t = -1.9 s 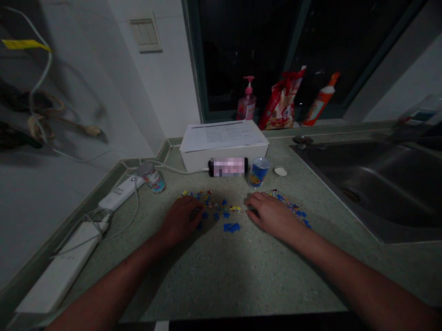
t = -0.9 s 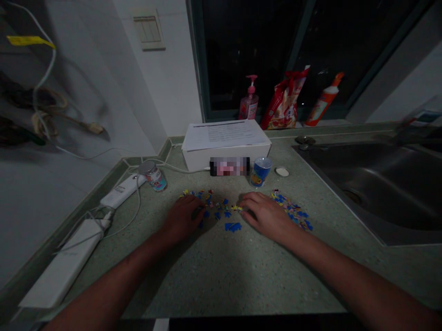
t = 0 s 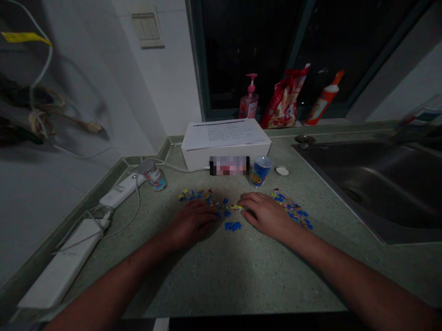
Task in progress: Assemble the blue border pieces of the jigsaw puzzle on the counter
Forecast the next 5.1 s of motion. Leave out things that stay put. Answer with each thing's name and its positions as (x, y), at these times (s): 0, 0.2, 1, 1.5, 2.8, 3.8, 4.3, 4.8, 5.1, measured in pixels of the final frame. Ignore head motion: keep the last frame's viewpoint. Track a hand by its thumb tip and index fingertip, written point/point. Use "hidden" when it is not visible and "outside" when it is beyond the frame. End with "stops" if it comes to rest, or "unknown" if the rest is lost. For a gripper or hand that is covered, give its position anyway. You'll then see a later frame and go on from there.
left hand: (214, 223)/(220, 223) (215, 222)/(220, 221) (215, 221)/(220, 214) (210, 213)/(215, 210) (192, 202)/(196, 200) (191, 200)/(196, 197) (192, 199)/(196, 196) (196, 198)/(199, 197) (198, 199)/(200, 198)

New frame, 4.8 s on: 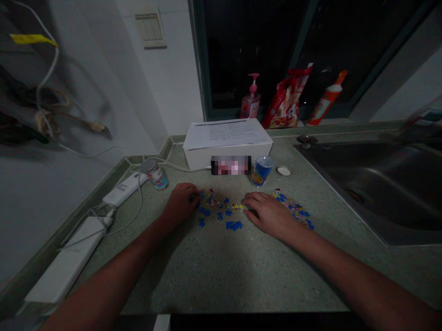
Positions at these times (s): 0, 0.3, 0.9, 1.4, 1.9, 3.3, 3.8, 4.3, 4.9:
blue jigsaw piece: (202, 222) (202, 222) (202, 222) (202, 222) (226, 223) (245, 224) stops
left hand: (197, 197)/(200, 196) (199, 198)/(201, 197) (200, 222)/(203, 220) (200, 226)/(202, 222) (220, 224)/(222, 225) (217, 224)/(222, 224) (226, 234)/(233, 232) stops
right hand: (247, 211)/(243, 207) (247, 211)/(243, 207) (248, 211)/(243, 208) (247, 210)/(243, 207) (233, 226)/(229, 225) (250, 222)/(248, 227) (248, 222)/(248, 227) (247, 228)/(244, 222) (246, 226)/(246, 224)

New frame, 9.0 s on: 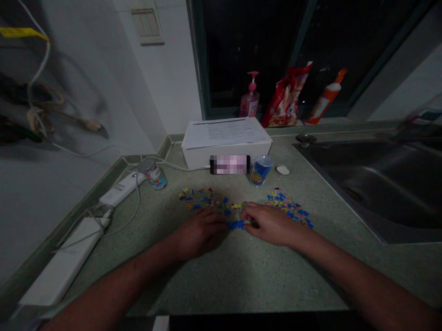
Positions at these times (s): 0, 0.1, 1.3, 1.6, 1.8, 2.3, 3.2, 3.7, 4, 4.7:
left hand: (223, 233)/(229, 232) (223, 233)/(229, 232) (223, 233)/(230, 231) (222, 232)/(229, 231) (221, 229)/(227, 229) (205, 210)/(210, 209) (193, 200)/(196, 201) (181, 195)/(183, 197) (180, 197)/(181, 199) (178, 198)/(180, 198)
right hand: (248, 226)/(244, 223) (247, 226)/(244, 223) (246, 225)/(243, 222) (246, 225)/(243, 222) (247, 224)/(242, 222) (252, 207)/(252, 212) (254, 205)/(254, 210) stops

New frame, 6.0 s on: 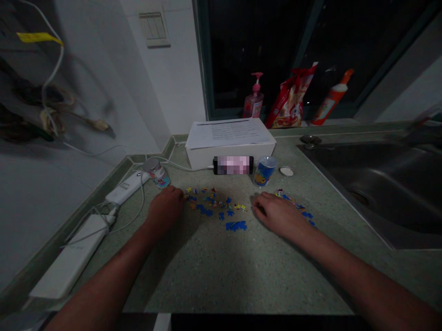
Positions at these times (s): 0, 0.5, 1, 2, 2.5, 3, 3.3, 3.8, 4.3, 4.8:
left hand: (182, 196)/(182, 199) (195, 205)/(200, 204) (195, 207)/(200, 208) (198, 211)/(206, 213) (199, 214)/(199, 212) (195, 214)/(201, 215) (206, 215)/(205, 212) (206, 215)/(217, 214) (208, 218)/(213, 215) (207, 219)/(212, 216)

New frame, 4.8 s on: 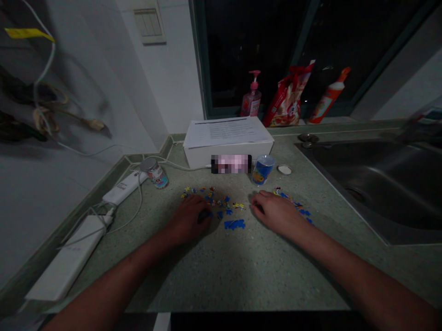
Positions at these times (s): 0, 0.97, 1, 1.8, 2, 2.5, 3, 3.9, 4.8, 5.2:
blue jigsaw piece: (207, 213) (227, 226) (226, 226) (248, 217) (248, 219) stops
left hand: (206, 218)/(210, 215) (222, 229)/(226, 224) (223, 229)/(226, 224) (221, 240)/(220, 240) (224, 246)/(225, 244) (227, 254)/(228, 248) (227, 254)/(227, 249) (226, 250)/(228, 248) (224, 248)/(226, 246) (232, 263)/(238, 245)
right hand: (255, 205)/(254, 209) (231, 227)/(230, 227) (231, 227)/(230, 227) (252, 215)/(252, 220) (251, 218)/(250, 223) (250, 218)/(249, 223) (248, 219)/(251, 224) (251, 223)/(251, 225) (256, 222)/(253, 224) (251, 226)/(248, 222)

